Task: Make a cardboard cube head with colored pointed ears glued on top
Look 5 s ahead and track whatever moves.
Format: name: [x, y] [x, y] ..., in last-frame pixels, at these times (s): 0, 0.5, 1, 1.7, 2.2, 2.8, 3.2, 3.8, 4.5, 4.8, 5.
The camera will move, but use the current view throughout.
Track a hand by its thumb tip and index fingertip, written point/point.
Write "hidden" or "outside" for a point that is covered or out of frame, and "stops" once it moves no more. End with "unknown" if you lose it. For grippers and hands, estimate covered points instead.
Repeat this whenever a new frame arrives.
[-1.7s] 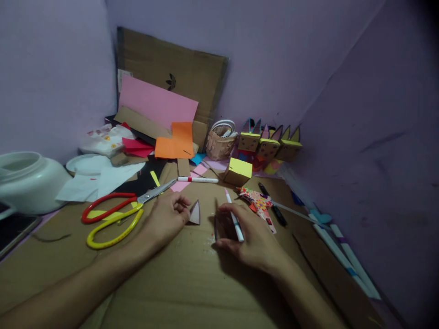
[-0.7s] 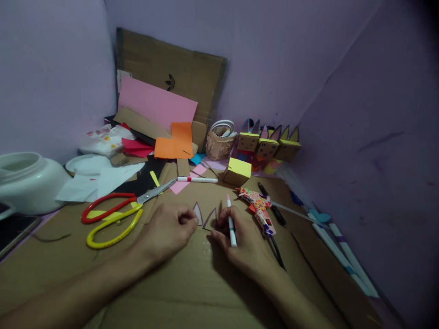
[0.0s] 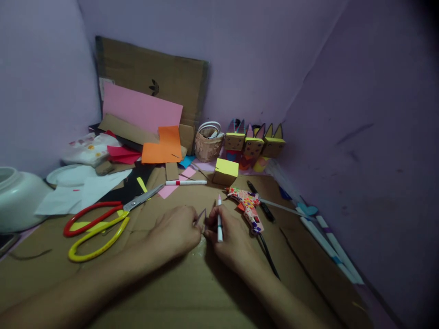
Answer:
white marker with pink tip and teal band: [219, 220] [228, 219] [241, 206] [235, 220] [232, 223] [233, 220] [232, 219] [234, 219] [234, 220] stops
pointed cardboard ear with dark outline: [201, 222] [205, 229] [195, 231] stops
left hand: [199, 224]/[197, 229] [202, 232]/[197, 238] [195, 241]/[192, 241] [194, 243]/[202, 235] stops
right hand: [211, 234]/[210, 224] [208, 226]/[218, 218] [234, 200]/[222, 202] [224, 215]/[217, 219] [219, 218]/[214, 225] [220, 216]/[215, 222] [221, 215]/[216, 221] [223, 214]/[217, 219] [222, 214]/[216, 220] [222, 215]/[216, 227] [222, 215]/[217, 226]

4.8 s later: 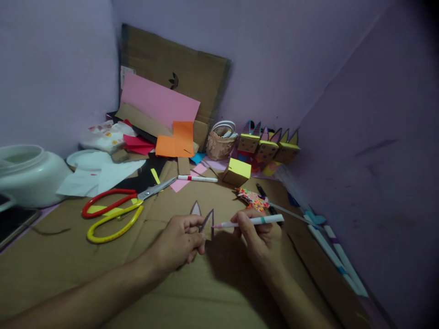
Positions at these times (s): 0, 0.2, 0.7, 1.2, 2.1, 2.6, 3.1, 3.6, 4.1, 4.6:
white marker with pink tip and teal band: [250, 222] [249, 221] [246, 224] [244, 225] [241, 226] [242, 224] [239, 225] [238, 225] [240, 224] [241, 224]
left hand: [208, 236]/[212, 227] [208, 237]/[214, 228] [210, 237]/[214, 232] [208, 237]/[212, 234] [205, 239]/[209, 237] stops
right hand: [239, 213]/[231, 224] [239, 213]/[232, 223] [235, 216]/[229, 226] [234, 218]/[228, 228] [230, 221]/[224, 230] [231, 218]/[225, 226] [228, 219]/[223, 229] [228, 219]/[223, 230] [229, 218]/[225, 227] [231, 218]/[226, 227]

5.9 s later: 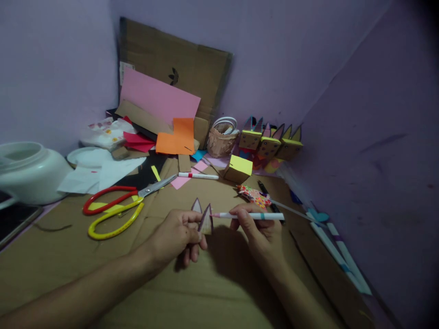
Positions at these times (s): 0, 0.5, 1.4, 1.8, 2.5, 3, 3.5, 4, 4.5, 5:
white marker with pink tip and teal band: [248, 216] [247, 217] [246, 219] [247, 218] [247, 217] [247, 219] [248, 216] [242, 222] stops
right hand: [238, 210]/[230, 217] [236, 211]/[229, 217] [236, 213]/[229, 222] [236, 212]/[229, 219] [236, 211]/[230, 218] [236, 212]/[231, 220] [235, 212]/[229, 210] [231, 217]/[226, 225] stops

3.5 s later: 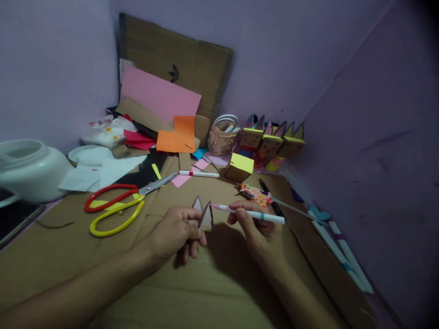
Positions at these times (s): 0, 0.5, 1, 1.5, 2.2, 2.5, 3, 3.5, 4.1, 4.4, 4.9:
white marker with pink tip and teal band: [249, 214] [243, 220] [242, 220] [241, 221] [243, 218] [239, 223] [243, 218] [241, 219] [242, 220] [238, 223] [247, 218]
right hand: [236, 209]/[230, 208] [232, 215]/[227, 223] [230, 216]/[225, 220] [230, 216]/[224, 221] [232, 215]/[224, 217] [226, 219]/[221, 227] [231, 215]/[224, 220] [230, 216]/[222, 218] [232, 216]/[224, 221] [228, 218]/[223, 227] [236, 214]/[227, 221]

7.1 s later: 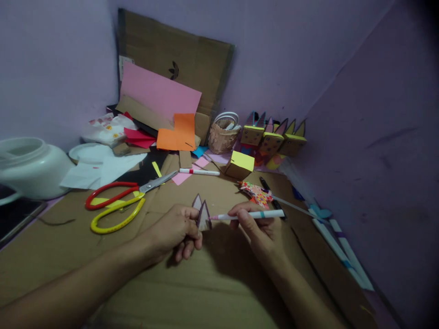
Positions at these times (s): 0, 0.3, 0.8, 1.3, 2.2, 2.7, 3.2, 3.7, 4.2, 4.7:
white marker with pink tip and teal band: [247, 216] [241, 221] [243, 220] [244, 220] [241, 222] [242, 223] [245, 218] [243, 219] [239, 224] [243, 219]
right hand: [236, 211]/[228, 219] [233, 214]/[226, 224] [233, 214]/[226, 223] [233, 217]/[225, 225] [232, 216]/[226, 227] [231, 217]/[225, 228] [233, 216]/[225, 218] [231, 216]/[224, 221] [225, 221]/[221, 230] [230, 217]/[224, 224]

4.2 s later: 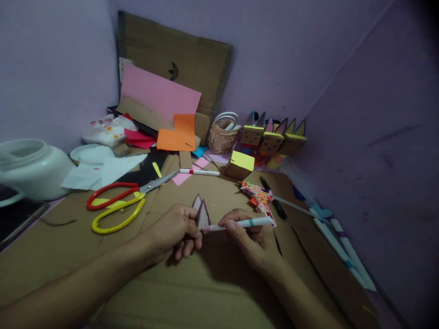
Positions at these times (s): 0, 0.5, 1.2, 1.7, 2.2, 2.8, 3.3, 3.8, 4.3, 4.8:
white marker with pink tip and teal band: [239, 224] [243, 219] [237, 213] [244, 210] [245, 207] [237, 213] [237, 214] [238, 214] [247, 211] [273, 235]
pointed cardboard ear with dark outline: [203, 218] [204, 219] [211, 242] [216, 234] [219, 230] [215, 245] [217, 248] [217, 246] [212, 237] [209, 230]
left hand: [202, 237]/[204, 234] [202, 237]/[204, 233] [199, 258]/[212, 258] [207, 259]/[219, 246] [210, 236]/[205, 236] [213, 240]/[205, 243] [215, 242]/[206, 245] [213, 239]/[205, 242] [206, 232]/[201, 237] [203, 230]/[199, 234]
right hand: [225, 221]/[221, 230] [230, 217]/[224, 224] [220, 225]/[225, 210] [225, 220]/[232, 206] [227, 216]/[233, 203] [220, 228]/[225, 212] [220, 230]/[226, 212] [219, 227]/[227, 212] [233, 206]/[231, 201] [256, 223]/[244, 227]

